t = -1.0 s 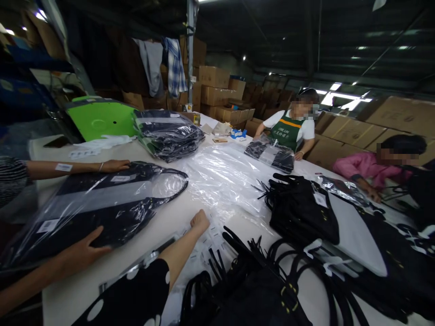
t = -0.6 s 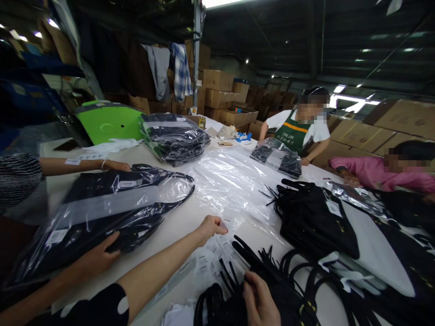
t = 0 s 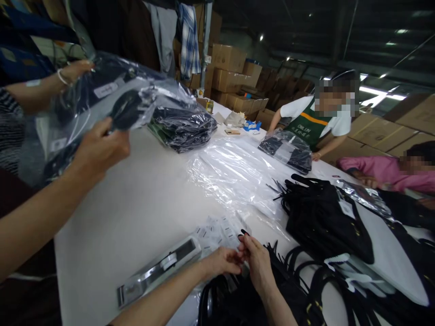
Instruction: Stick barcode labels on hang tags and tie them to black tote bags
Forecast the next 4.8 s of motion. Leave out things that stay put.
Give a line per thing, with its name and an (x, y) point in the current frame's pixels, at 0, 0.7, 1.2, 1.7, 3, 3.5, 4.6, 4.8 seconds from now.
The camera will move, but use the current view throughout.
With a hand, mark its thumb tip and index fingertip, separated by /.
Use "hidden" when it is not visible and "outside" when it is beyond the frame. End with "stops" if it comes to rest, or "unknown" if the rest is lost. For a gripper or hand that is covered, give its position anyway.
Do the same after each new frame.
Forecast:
grey barcode hang tag: (232, 279) outside outside outside outside outside outside outside
left hand: (239, 271)/(243, 267) (268, 298)/(266, 273) outside outside (309, 312)/(320, 317) (297, 303)/(300, 316) outside outside
right hand: (245, 235)/(240, 240) (312, 292)/(302, 289) unknown

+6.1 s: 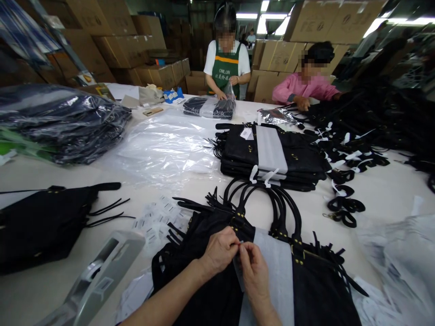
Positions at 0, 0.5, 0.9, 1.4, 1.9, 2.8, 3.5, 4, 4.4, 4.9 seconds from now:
grey barcode hang tag: (239, 270) (236, 267) (239, 270) (238, 272) (237, 272) (235, 270) (236, 253) (223, 263) (213, 272) (213, 272)
left hand: (235, 245)/(239, 251) (233, 243)/(237, 249) (231, 238)/(237, 243) (231, 241)/(236, 247) (229, 239)/(234, 245) (230, 242)/(233, 247) (226, 238)/(227, 239) (234, 248)/(243, 234) (237, 259)/(245, 235) (234, 254)/(245, 236)
right hand: (243, 245)/(239, 248) (243, 244)/(240, 246) (244, 241)/(240, 246) (242, 241)/(238, 246) (239, 238)/(235, 245) (237, 238)/(234, 245) (241, 279)/(234, 254) (194, 283)/(194, 268) outside/(353, 308) outside/(372, 301)

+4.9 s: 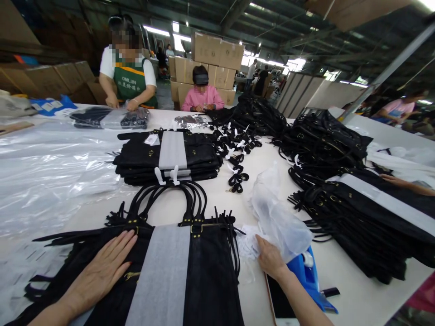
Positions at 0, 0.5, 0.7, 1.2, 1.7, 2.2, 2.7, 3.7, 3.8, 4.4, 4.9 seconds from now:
white hang tag in clear sleeve: (250, 244) (250, 244) (259, 245) (187, 263) (165, 278) (155, 250) (168, 257) (167, 260) (167, 260) (126, 266) (131, 252)
left hand: (130, 263)/(136, 238) (130, 261)/(136, 239) (131, 261)/(139, 237) (164, 270)/(166, 246) (144, 275)/(145, 283) (122, 227)/(129, 231) (130, 221)/(141, 218) (131, 230)/(134, 232) (132, 229)/(133, 231) (105, 229)/(108, 229) (97, 230)/(99, 228)
right hand: (264, 254)/(255, 236) (262, 245)/(257, 238) (259, 244)/(255, 236) (184, 258)/(184, 245) (163, 280)/(158, 255) (133, 243)/(136, 255) (138, 232)/(141, 245) (144, 232)/(146, 240) (143, 232)/(144, 241) (129, 232)/(133, 228) (138, 246)/(147, 236)

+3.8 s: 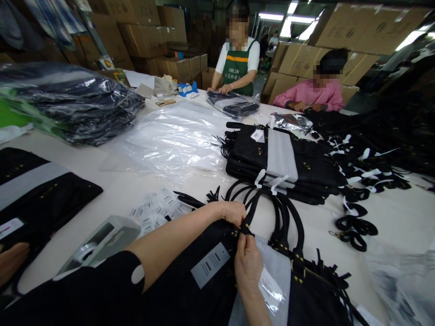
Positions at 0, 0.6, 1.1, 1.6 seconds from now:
white hang tag in clear sleeve: (269, 290) (233, 267) (237, 254) (232, 260)
left hand: (235, 226)/(239, 230) (222, 216)/(225, 218) (223, 218)/(224, 217) (221, 241)/(221, 236)
right hand: (243, 234)/(238, 241) (240, 232)/(238, 227) (239, 248)/(245, 240) (236, 256)/(235, 257)

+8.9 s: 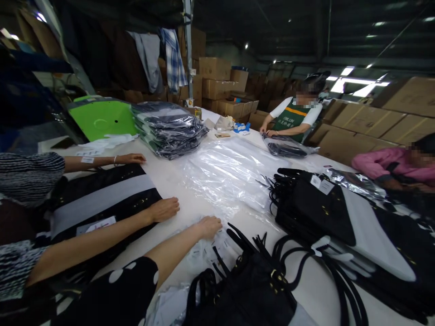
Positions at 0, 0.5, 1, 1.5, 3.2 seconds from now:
grey barcode hang tag: hidden (211, 213) (213, 210) (204, 299) hidden
left hand: (221, 233)/(221, 229) (188, 200)/(191, 199) (213, 211)/(216, 214) (201, 261)/(217, 243) (208, 267)/(225, 251)

